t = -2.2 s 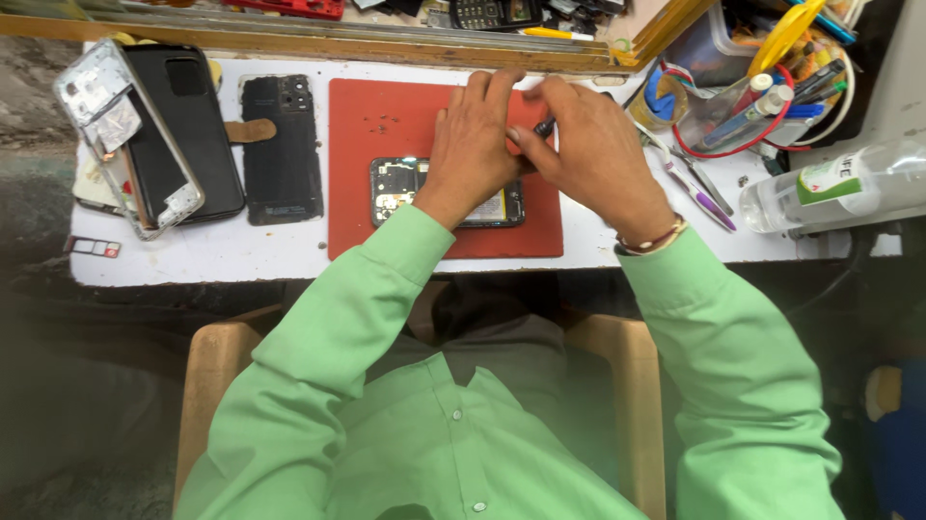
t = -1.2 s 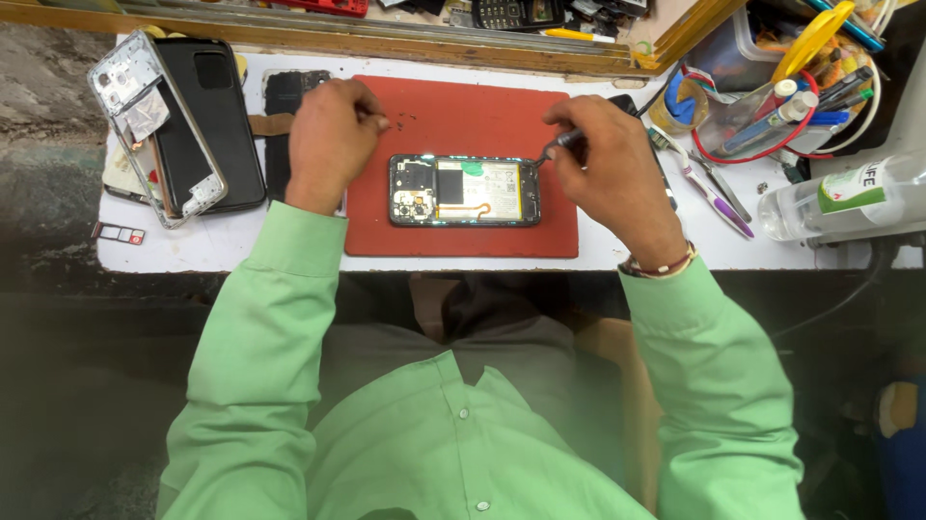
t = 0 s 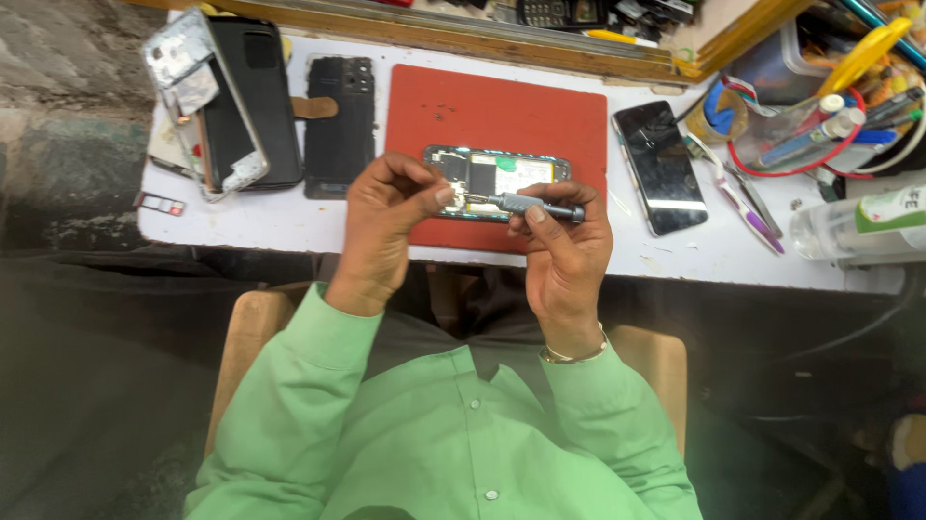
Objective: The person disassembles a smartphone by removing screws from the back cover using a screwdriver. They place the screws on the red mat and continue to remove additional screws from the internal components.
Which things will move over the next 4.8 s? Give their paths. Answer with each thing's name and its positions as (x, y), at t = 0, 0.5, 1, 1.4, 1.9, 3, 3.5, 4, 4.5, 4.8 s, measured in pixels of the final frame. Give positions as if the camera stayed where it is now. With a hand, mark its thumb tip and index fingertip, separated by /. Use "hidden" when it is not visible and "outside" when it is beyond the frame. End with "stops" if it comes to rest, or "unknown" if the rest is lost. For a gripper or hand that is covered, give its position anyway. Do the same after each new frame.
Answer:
grey precision screwdriver: (527, 207) (515, 198) (512, 194) (485, 194) (468, 190) (500, 165) (490, 173) (493, 181) (467, 190) (466, 188)
left hand: (446, 195)/(424, 180) (441, 187)/(417, 177) (437, 184)/(415, 174) (391, 188)/(377, 185) (389, 192)/(375, 190) (416, 188)/(433, 183) (418, 181)/(431, 190) (401, 182)/(429, 186) (366, 193)/(382, 191) (368, 194)/(384, 192)
right hand: (537, 212)/(556, 192) (519, 207)/(544, 186) (513, 207)/(542, 187) (481, 207)/(482, 179) (463, 204)/(461, 174) (493, 180)/(510, 141) (487, 190)/(502, 153) (489, 197)/(508, 166) (466, 203)/(462, 178) (465, 204)/(463, 177)

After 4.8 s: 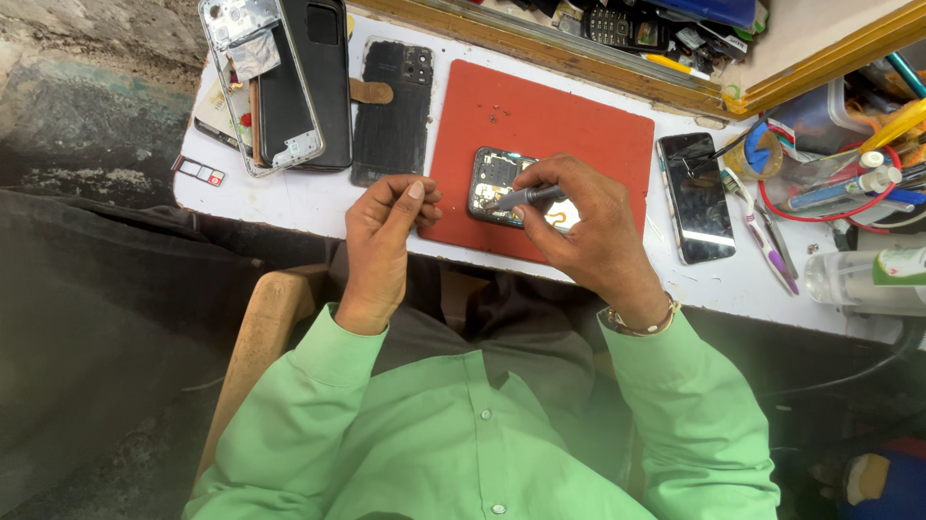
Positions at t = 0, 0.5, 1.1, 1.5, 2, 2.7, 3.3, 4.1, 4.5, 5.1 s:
grey precision screwdriver: (525, 196) (523, 195) (512, 192) (553, 191) (566, 196) (558, 205) (528, 207) (517, 203) stops
left hand: (416, 188)/(431, 187) (418, 188)/(433, 188) (435, 197)/(442, 190) (471, 191)/(473, 194) (482, 182)/(489, 198) (473, 183)/(491, 178) (467, 232)/(473, 211) stops
right hand: (520, 212)/(525, 185) (516, 210)/(520, 182) (501, 207)/(506, 177) (546, 204)/(565, 171) (557, 209)/(586, 180) (555, 218)/(584, 206) (528, 219)/(536, 195) (513, 214)/(518, 191) stops

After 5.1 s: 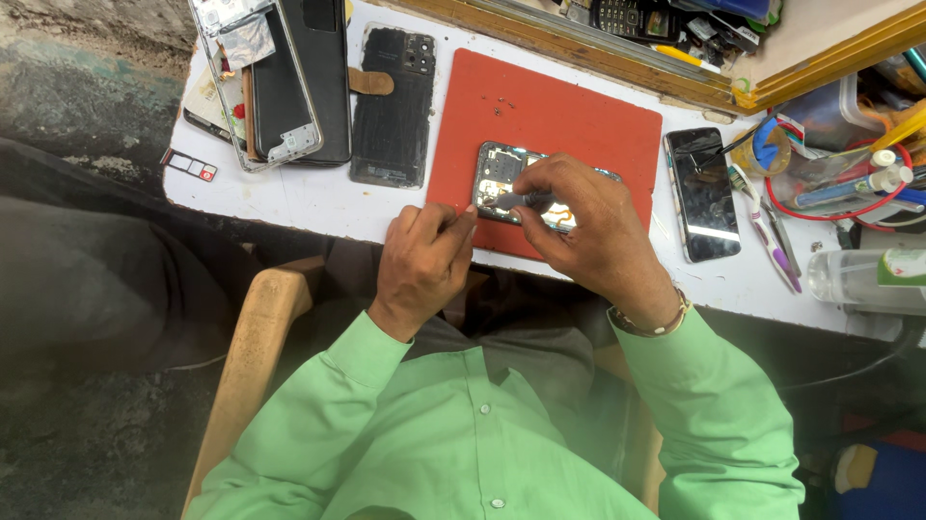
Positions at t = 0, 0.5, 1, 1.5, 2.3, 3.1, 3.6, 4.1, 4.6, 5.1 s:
grey precision screwdriver: (522, 199) (520, 195) (521, 192) (517, 195) (562, 203) (566, 213) (568, 212) (571, 211) (575, 215) (613, 185)
left hand: (471, 228)/(477, 209) (474, 223)/(473, 208) (478, 213)/(476, 209) (478, 214)/(473, 204) (474, 192)/(472, 191) (486, 180)/(499, 184) (484, 182)/(495, 179) (490, 189)/(497, 182) (500, 196)/(506, 188) (495, 232)/(486, 113)
right hand: (517, 212)/(524, 188) (513, 210)/(524, 185) (502, 209)/(520, 186) (515, 211)/(521, 185) (564, 217)/(584, 190) (563, 226)/(595, 209) (567, 222)/(600, 208) (572, 221)/(604, 205) (578, 222)/(608, 205) (611, 193)/(654, 169)

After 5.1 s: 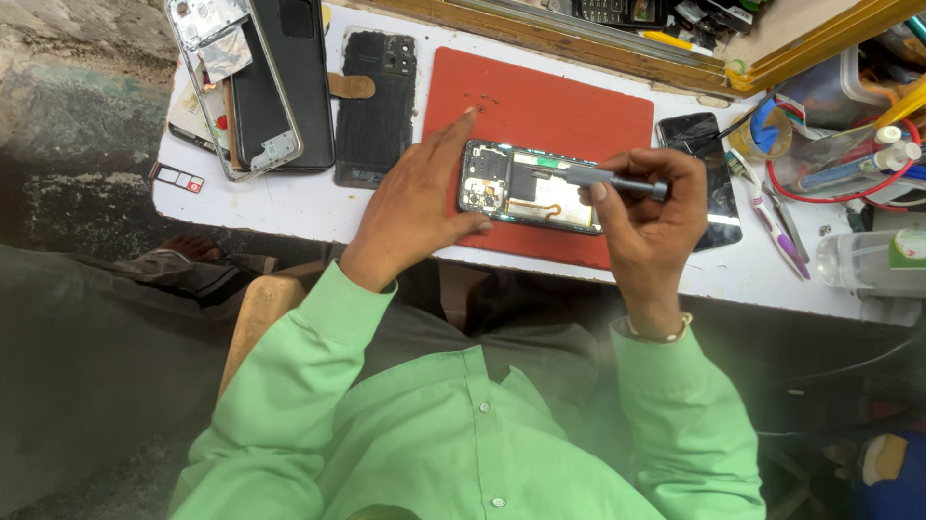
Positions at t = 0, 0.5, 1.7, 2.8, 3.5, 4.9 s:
grey precision screwdriver: (599, 178) (568, 159) (525, 121) (536, 120) (533, 116) (527, 117)
left hand: (484, 230)/(467, 111) (485, 231)/(478, 117) (481, 230)/(470, 113) (479, 230)/(471, 120) (492, 238)/(497, 157) (495, 238)/(487, 151)
right hand: (597, 186)/(639, 159) (566, 165)/(584, 144) (516, 131)/(511, 88) (510, 124)/(512, 98) (514, 123)/(517, 97) (517, 127)/(509, 91)

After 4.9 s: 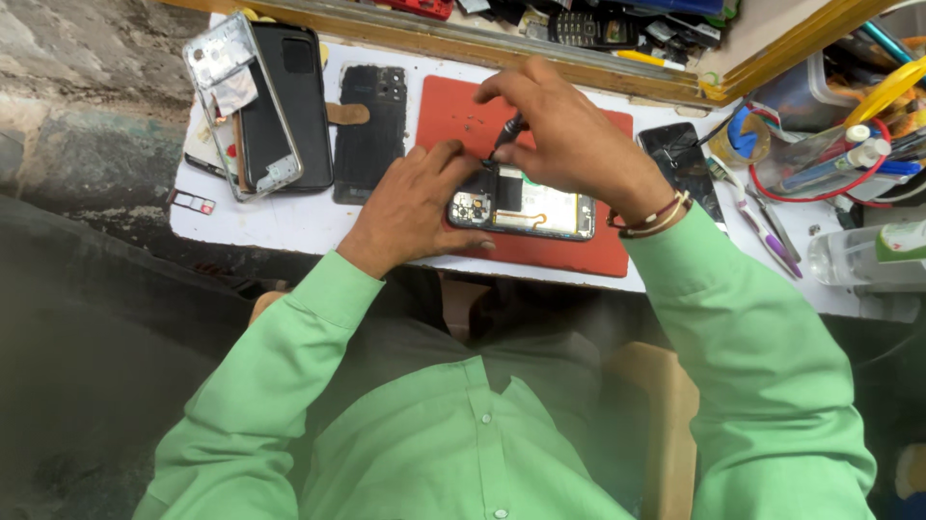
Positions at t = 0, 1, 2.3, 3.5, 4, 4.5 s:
grey precision screwdriver: (508, 133) (510, 133) (578, 190) (545, 170) (507, 142) (505, 141)
left hand: (486, 247)/(474, 167) (430, 124)/(435, 119) (465, 180)/(442, 169) (467, 210)/(455, 182) (470, 230)/(456, 211) (472, 232)/(458, 213)
right hand: (499, 142)/(490, 110) (491, 150)/(488, 108) (578, 197)/(601, 175) (535, 177)/(556, 143) (498, 155)/(500, 118) (498, 154)/(498, 118)

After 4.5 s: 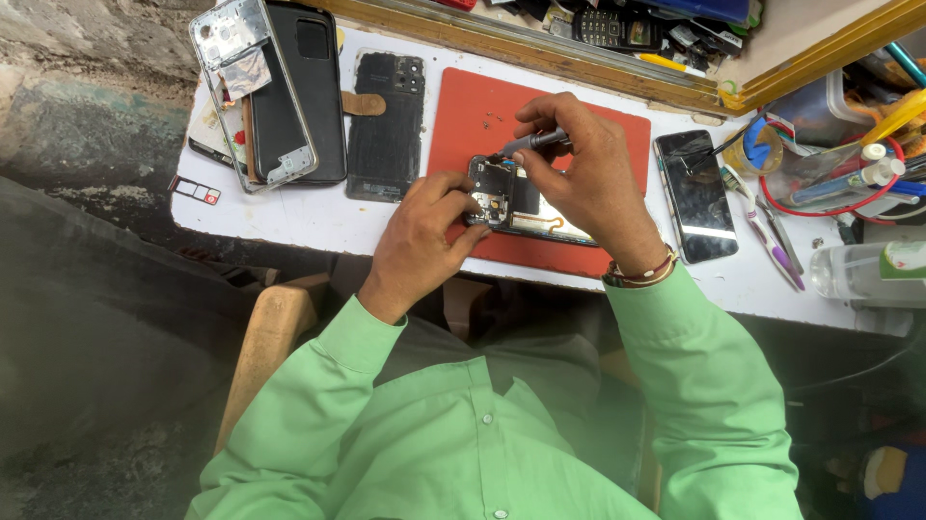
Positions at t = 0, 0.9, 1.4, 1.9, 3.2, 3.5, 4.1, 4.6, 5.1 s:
grey precision screwdriver: (530, 142) (500, 133) (506, 129) (510, 119) (631, 156) (671, 204) (694, 216) (747, 286) (687, 271)
left hand: (487, 233)/(475, 213) (478, 206)/(464, 176) (465, 194)/(468, 173) (468, 134)/(442, 63) (492, 109)/(476, 107) (494, 104)/(476, 95) (492, 103)/(476, 96) (491, 113)/(475, 110) (483, 93)/(474, 90)
right hand: (520, 155)/(523, 118) (481, 130)/(482, 102) (478, 142)/(484, 100) (468, 121)/(486, 81) (636, 140)/(649, 140) (680, 191)/(690, 191) (735, 215)/(733, 214) (810, 298)/(790, 303) (726, 277)/(722, 276)

